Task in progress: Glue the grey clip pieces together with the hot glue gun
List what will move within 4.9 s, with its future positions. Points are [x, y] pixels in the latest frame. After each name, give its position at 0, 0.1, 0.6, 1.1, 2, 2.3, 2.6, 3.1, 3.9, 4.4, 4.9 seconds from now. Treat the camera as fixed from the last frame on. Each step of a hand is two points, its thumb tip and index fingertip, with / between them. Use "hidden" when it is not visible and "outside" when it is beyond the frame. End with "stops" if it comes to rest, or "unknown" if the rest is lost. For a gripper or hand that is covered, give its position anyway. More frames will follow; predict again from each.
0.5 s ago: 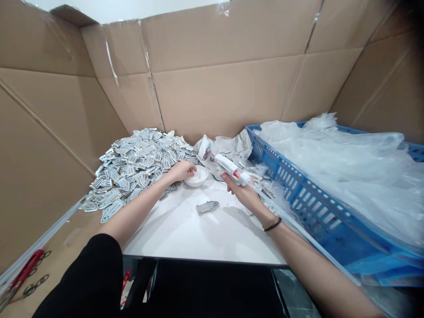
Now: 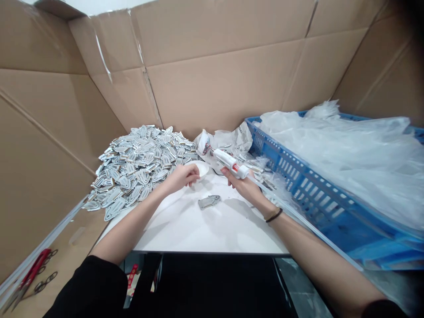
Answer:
white hot glue gun: [230, 163] [230, 164] [230, 164] [229, 165] [232, 164] [234, 165] [226, 174] [224, 177] [225, 176] [228, 174] [231, 169]
grey clip piece: [209, 201] [209, 201] [209, 201] [209, 201] [209, 189] [202, 174] [195, 171] [196, 170] [196, 170] [200, 173] [194, 172]
left hand: [199, 178]/[198, 180] [205, 188]/[203, 191] [197, 173]/[200, 173] [210, 195]/[205, 201] [214, 190]/[207, 189] [206, 176]/[204, 177] [200, 171]/[196, 175] [204, 171]/[197, 174] [200, 171]/[197, 174] [202, 175]/[201, 177] [196, 171]/[191, 175]
right hand: [221, 168]/[224, 174] [221, 169]/[224, 175] [222, 169]/[224, 175] [221, 169]/[224, 175] [222, 169]/[225, 176] [222, 169]/[222, 174] [216, 180]/[218, 183] [215, 183]/[225, 190] [215, 181]/[221, 188] [217, 178]/[219, 183] [220, 175]/[221, 179]

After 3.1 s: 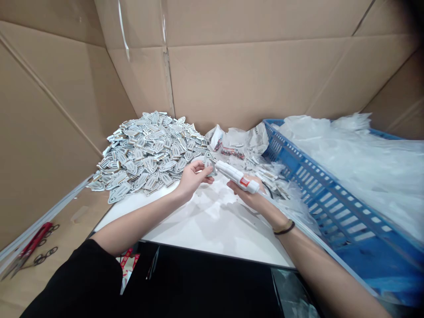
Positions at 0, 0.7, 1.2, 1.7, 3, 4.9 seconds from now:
white hot glue gun: [237, 177] [239, 176] [242, 174] [246, 170] [237, 177] [263, 158]
left hand: [218, 167]/[209, 170] [214, 166]/[209, 169] [215, 172]/[214, 173] [209, 166]/[202, 169] [213, 166]/[206, 169] [162, 130]/[160, 133]
right hand: [227, 182]/[235, 191] [228, 180]/[232, 188] [230, 177]/[230, 182] [234, 174]/[233, 178] [228, 182]/[239, 192] [251, 160]/[251, 169]

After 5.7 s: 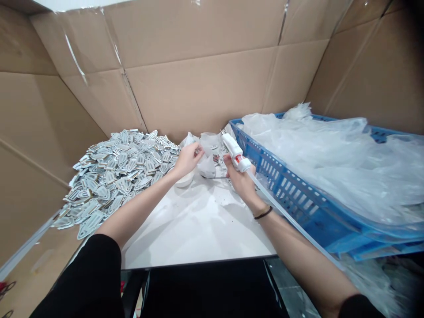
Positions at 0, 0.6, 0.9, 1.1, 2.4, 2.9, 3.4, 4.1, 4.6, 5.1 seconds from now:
white hot glue gun: [235, 152] [232, 155] [230, 156] [227, 157] [224, 130] [222, 142] [221, 149] [215, 164] stops
clear plastic bag: [207, 163] [203, 204] [207, 210] [212, 215] [207, 189] [285, 168] [415, 132] hidden hidden hidden
grey clip piece: hidden [196, 198] [198, 203] [202, 208] [190, 197] [192, 196] [193, 195] [192, 200] [192, 199] [188, 198]
grey clip piece: hidden [193, 206] [196, 209] [199, 215] [189, 208] [192, 209] [193, 211] [193, 208] [192, 209] [190, 209]
left hand: [204, 152]/[203, 154] [190, 190]/[186, 199] [200, 200]/[194, 202] [200, 198]/[193, 202] [187, 179]/[191, 172] [199, 205]/[201, 203] [187, 198]/[187, 201] [197, 210]/[191, 204] [192, 209]/[191, 205] [182, 179]/[182, 179]
right hand: [225, 155]/[227, 169] [222, 158]/[225, 167] [220, 159]/[223, 167] [219, 161]/[220, 165] [207, 140]/[201, 144] unknown

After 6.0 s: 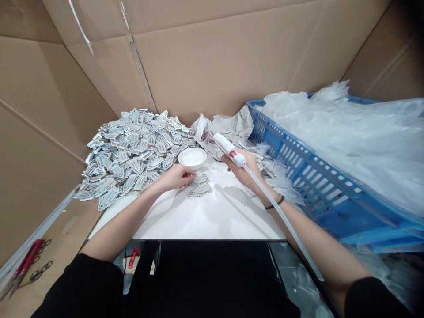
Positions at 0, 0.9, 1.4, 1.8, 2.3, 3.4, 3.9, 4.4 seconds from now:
left hand: [194, 179]/[197, 180] [202, 182]/[200, 179] [195, 165]/[193, 166] [191, 162]/[192, 165] [192, 166]/[191, 167] [191, 163]/[186, 167] [198, 181]/[207, 189] [209, 192]/[206, 185]

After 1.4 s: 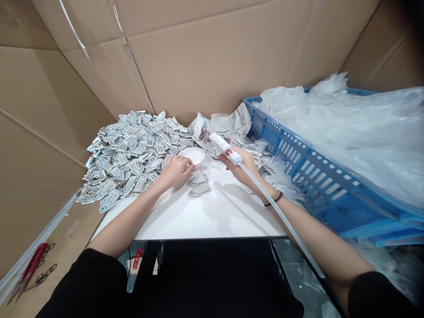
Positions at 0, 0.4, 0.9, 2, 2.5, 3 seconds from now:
left hand: [194, 165]/[192, 166] [190, 162]/[191, 165] [191, 166]/[190, 167] [190, 163]/[185, 167] [196, 181]/[206, 189] [208, 191]/[205, 184]

